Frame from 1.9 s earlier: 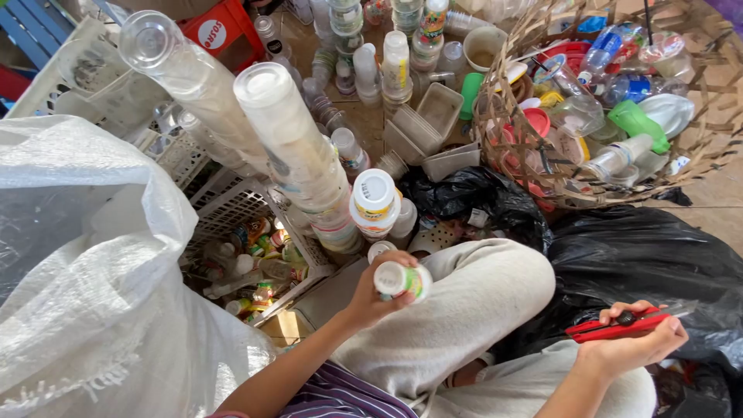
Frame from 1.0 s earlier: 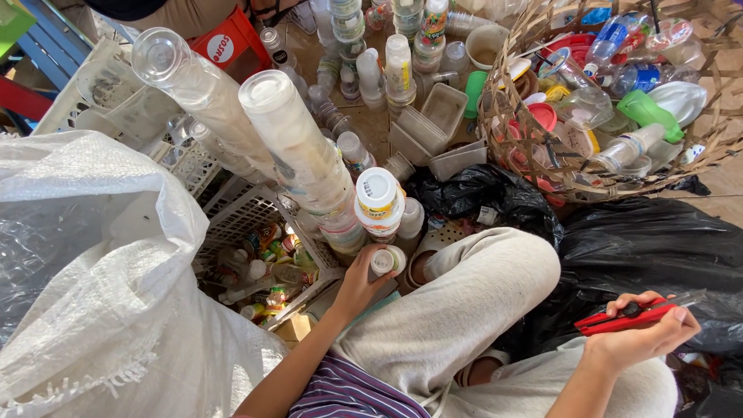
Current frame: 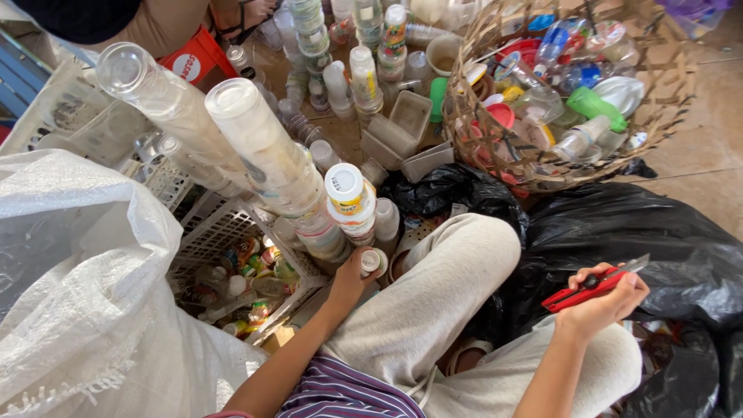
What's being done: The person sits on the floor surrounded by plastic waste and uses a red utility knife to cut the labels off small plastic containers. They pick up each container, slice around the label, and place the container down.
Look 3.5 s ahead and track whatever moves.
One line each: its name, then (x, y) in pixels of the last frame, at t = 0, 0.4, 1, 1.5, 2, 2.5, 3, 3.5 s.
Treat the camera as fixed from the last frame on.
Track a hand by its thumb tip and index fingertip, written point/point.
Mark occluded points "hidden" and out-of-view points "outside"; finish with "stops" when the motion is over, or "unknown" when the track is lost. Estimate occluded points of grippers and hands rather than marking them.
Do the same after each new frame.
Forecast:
red utility knife: (592, 286) (629, 315) outside outside (725, 416) (667, 346) (617, 303) (612, 298)
cup with yellow rim: hidden hidden hidden hidden (625, 336) (630, 303) (583, 275) (575, 272)
left hand: (380, 273)/(369, 248) (390, 273)/(379, 243) (591, 328)/(598, 322) (528, 339)/(534, 336) (601, 341)/(603, 333) (598, 304)/(602, 301) (595, 271)/(618, 245) (582, 268)/(608, 248)
right hand: (632, 278)/(626, 278) (683, 312)/(668, 294) outside outside outside (600, 328)/(669, 304) (556, 278)/(604, 264) (554, 277)/(598, 263)

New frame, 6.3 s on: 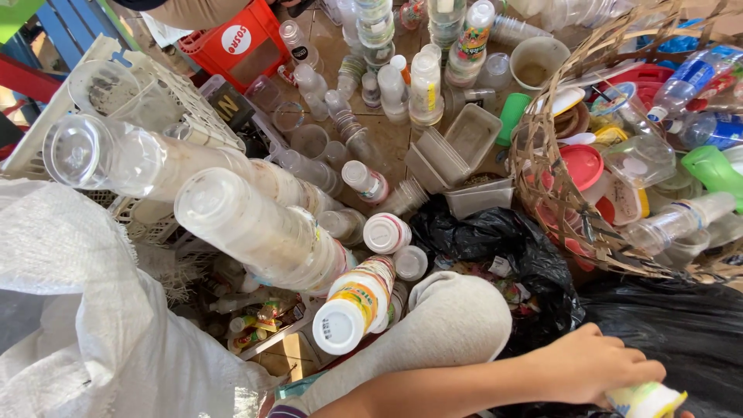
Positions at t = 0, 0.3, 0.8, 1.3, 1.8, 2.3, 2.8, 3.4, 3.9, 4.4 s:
cup with yellow rim: (648, 401) (663, 385) (609, 368) (528, 353) outside stops
cup with purple label: hidden hidden hidden hidden hidden outside outside outside (626, 380) (610, 406)
left hand: (604, 406)/(649, 378) (624, 406)/(675, 366) (616, 399)/(668, 403) (533, 400)/(552, 342) outside outside outside outside outside/(654, 364) outside/(618, 394)

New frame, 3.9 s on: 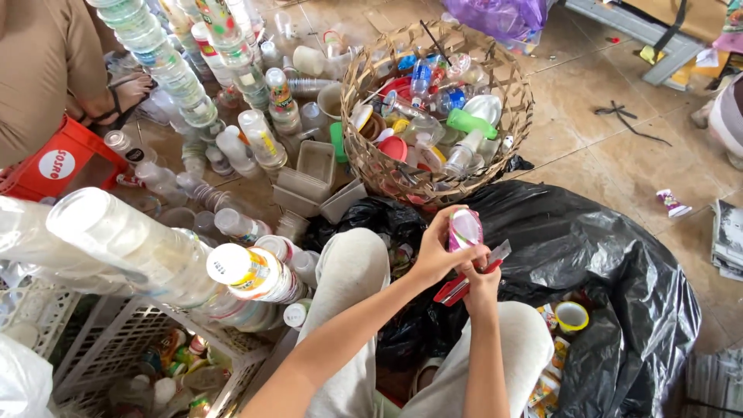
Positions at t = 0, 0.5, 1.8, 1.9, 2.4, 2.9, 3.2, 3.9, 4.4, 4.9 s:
red utility knife: (470, 276) (452, 290) (476, 286) (480, 292) (488, 279) (482, 286) (481, 286) (478, 284) (477, 285) (471, 289)
cup with purple label: (464, 231) (462, 250) (470, 239) (470, 239) (465, 248) (461, 256) (459, 257) (456, 261) (453, 264) (444, 267)
left hand: (485, 253)/(464, 206) (476, 283)/(448, 228) (479, 248)/(478, 218) (474, 247)/(474, 221) (469, 254)/(469, 229) (456, 266)/(472, 240) (458, 268)/(473, 239) (449, 275)/(470, 244) (445, 285)/(469, 247) (437, 291)/(452, 260)
right hand: (459, 255)/(480, 266) (455, 263)/(474, 258) (499, 252)/(493, 263) (512, 254)/(502, 269) (490, 271)/(479, 279) (469, 276)/(476, 285) (461, 278)/(475, 281) (459, 277)/(473, 279) (460, 279)/(471, 278) (452, 284)/(462, 286)

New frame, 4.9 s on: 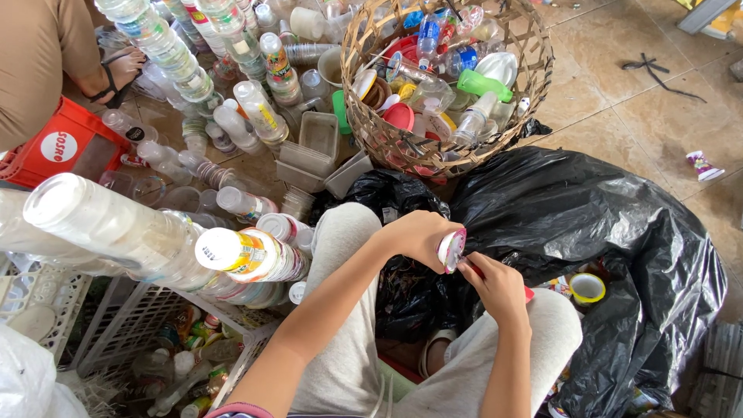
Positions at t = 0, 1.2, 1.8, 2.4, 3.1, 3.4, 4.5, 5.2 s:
red utility knife: (478, 271) (470, 277) (485, 269) (485, 266) (502, 274) (501, 272) (464, 250) (474, 252)
cup with purple label: (449, 248) (431, 254) (433, 255) (438, 258) (463, 246) (467, 229) (453, 202) (449, 206)
left hand: (442, 273)/(458, 240) (431, 284)/(438, 265) (437, 286)/(436, 268) (442, 289)/(454, 260) (461, 271)/(474, 232) (470, 249)/(472, 205) (463, 195)/(461, 190) (466, 195)/(466, 199)
right hand: (458, 266)/(469, 267) (450, 271)/(460, 273) (468, 268)/(472, 263) (468, 260)/(472, 259) (500, 246)/(488, 239) (492, 243)/(496, 237) (457, 244)/(464, 253) (458, 241)/(474, 250)

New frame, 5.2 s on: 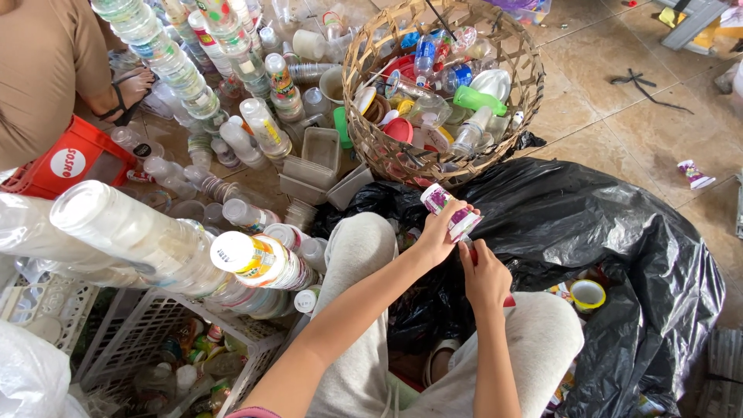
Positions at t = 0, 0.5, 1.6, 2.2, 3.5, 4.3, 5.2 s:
cup with purple label: (450, 211) (446, 212) (445, 213) (445, 214) (437, 197) (451, 200) (452, 210)
left hand: (466, 201)/(466, 204) (456, 196)/(455, 203) (453, 193)/(450, 204) (456, 197)/(454, 208) (431, 183)/(438, 188) (452, 181)/(462, 186) (454, 186)/(459, 199)
right hand: (460, 245)/(475, 254) (457, 248)/(472, 254) (458, 243)/(465, 241) (460, 242)/(465, 241) (454, 241)/(456, 236) (475, 243)/(462, 249) (462, 241)/(477, 240)

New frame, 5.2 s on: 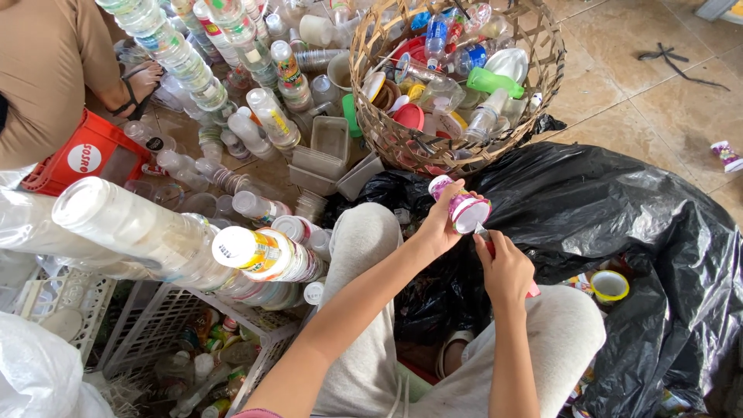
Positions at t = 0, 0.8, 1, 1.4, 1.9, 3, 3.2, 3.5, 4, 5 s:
red utility knife: (490, 246) (488, 243) (487, 245) (482, 246) (483, 253) (488, 241) (488, 239) (487, 240) (491, 238) (658, 355)
cup with purple label: (461, 204) (457, 207) (456, 208) (461, 204) (464, 211) (298, 319) (301, 307) (304, 299) (310, 295) (329, 280)
left hand: (463, 180)/(468, 193) (459, 183)/(460, 197) (459, 184)/(459, 199) (451, 183)/(458, 184) (480, 197)/(472, 186) (323, 325)/(289, 317) (322, 318)/(301, 313) (318, 313)/(305, 298) (321, 315)/(308, 292) (484, 234)/(491, 227)
right hand: (471, 237)/(488, 235) (471, 234)/(486, 233) (470, 235)/(485, 235) (470, 240)/(479, 241) (473, 247)/(479, 245) (487, 239)/(479, 249) (486, 238)/(478, 248) (485, 239)/(477, 249) (493, 237)/(479, 248) (742, 364)/(687, 339)

